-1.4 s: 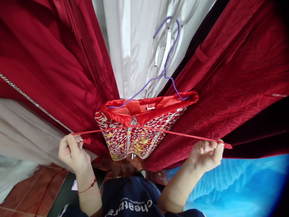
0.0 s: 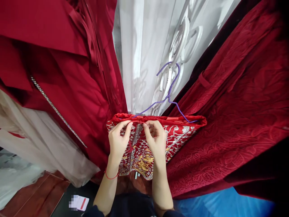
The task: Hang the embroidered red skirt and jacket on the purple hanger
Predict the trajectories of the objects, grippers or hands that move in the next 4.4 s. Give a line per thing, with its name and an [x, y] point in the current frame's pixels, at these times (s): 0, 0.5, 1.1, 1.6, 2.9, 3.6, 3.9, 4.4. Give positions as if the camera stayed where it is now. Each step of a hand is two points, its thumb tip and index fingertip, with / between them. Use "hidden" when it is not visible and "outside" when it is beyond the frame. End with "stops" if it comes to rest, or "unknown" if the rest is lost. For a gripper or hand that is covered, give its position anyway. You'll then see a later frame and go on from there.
embroidered red skirt: [142, 145] [133, 143] [129, 146] [143, 135] [153, 133] [144, 137] [146, 131] [152, 139]
left hand: [132, 124]/[132, 122] [123, 139]/[126, 137] [138, 161]/[136, 162] [137, 148]/[137, 145] [120, 136]/[121, 133] [120, 138]/[121, 137] [120, 147]/[116, 139] [126, 133]/[129, 137]
right hand: [144, 124]/[144, 125] [141, 143]/[141, 148] [143, 162]/[136, 157] [139, 146]/[134, 145] [156, 129]/[156, 122] [140, 129]/[138, 124] [146, 132]/[146, 125] [150, 131]/[149, 130]

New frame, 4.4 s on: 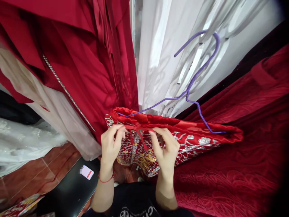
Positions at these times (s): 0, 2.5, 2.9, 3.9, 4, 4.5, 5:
red and gold embroidered jacket: [25, 207] outside outside outside outside outside outside
left hand: [124, 128]/[127, 133] outside unknown
right hand: [152, 132]/[150, 130] outside outside outside outside outside outside

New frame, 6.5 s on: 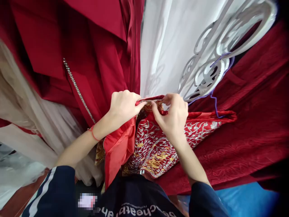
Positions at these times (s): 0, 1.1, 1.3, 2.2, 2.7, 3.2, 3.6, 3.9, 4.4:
red and gold embroidered jacket: [124, 136] [131, 129] [131, 128] [141, 121] [167, 167] [166, 141] [157, 138] [167, 140] [168, 148]
left hand: [146, 102]/[137, 104] [181, 109]/[171, 109] [180, 106]/[172, 106] [132, 103]/[130, 104] [201, 132]/[186, 122] [173, 121]/[159, 121] [172, 113]/[162, 111] [187, 119]/[166, 116] [183, 121]/[164, 118]
right hand: [153, 103]/[161, 98] [200, 113]/[193, 119] [184, 105]/[190, 119] [186, 108]/[196, 115] [182, 109]/[196, 115] unknown

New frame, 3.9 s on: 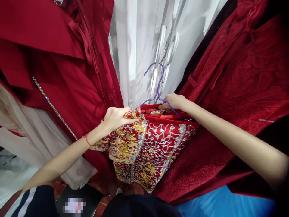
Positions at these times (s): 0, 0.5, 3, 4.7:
red and gold embroidered jacket: [126, 139] [118, 145] [126, 136] [127, 133]
left hand: [139, 119]/[124, 117] [135, 120]/[121, 118] [127, 118]/[117, 115] [168, 121]/[171, 103]

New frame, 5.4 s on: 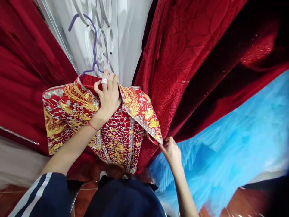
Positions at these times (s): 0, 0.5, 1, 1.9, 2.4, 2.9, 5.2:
red and gold embroidered jacket: [90, 112] [86, 113] [88, 114] [95, 113] [92, 113] [100, 113] [109, 118]
left hand: [117, 95]/[121, 74] [118, 94]/[122, 75] [119, 93]/[123, 75] [119, 89]/[121, 76] [121, 105]/[111, 87] [124, 109]/[118, 96] unknown
right hand: [162, 143]/[164, 143] [169, 149]/[169, 153] [152, 145]/[153, 151] [176, 174]/[175, 172] [134, 130]/[142, 126] [137, 112]/[136, 119] [105, 171]/[107, 179]

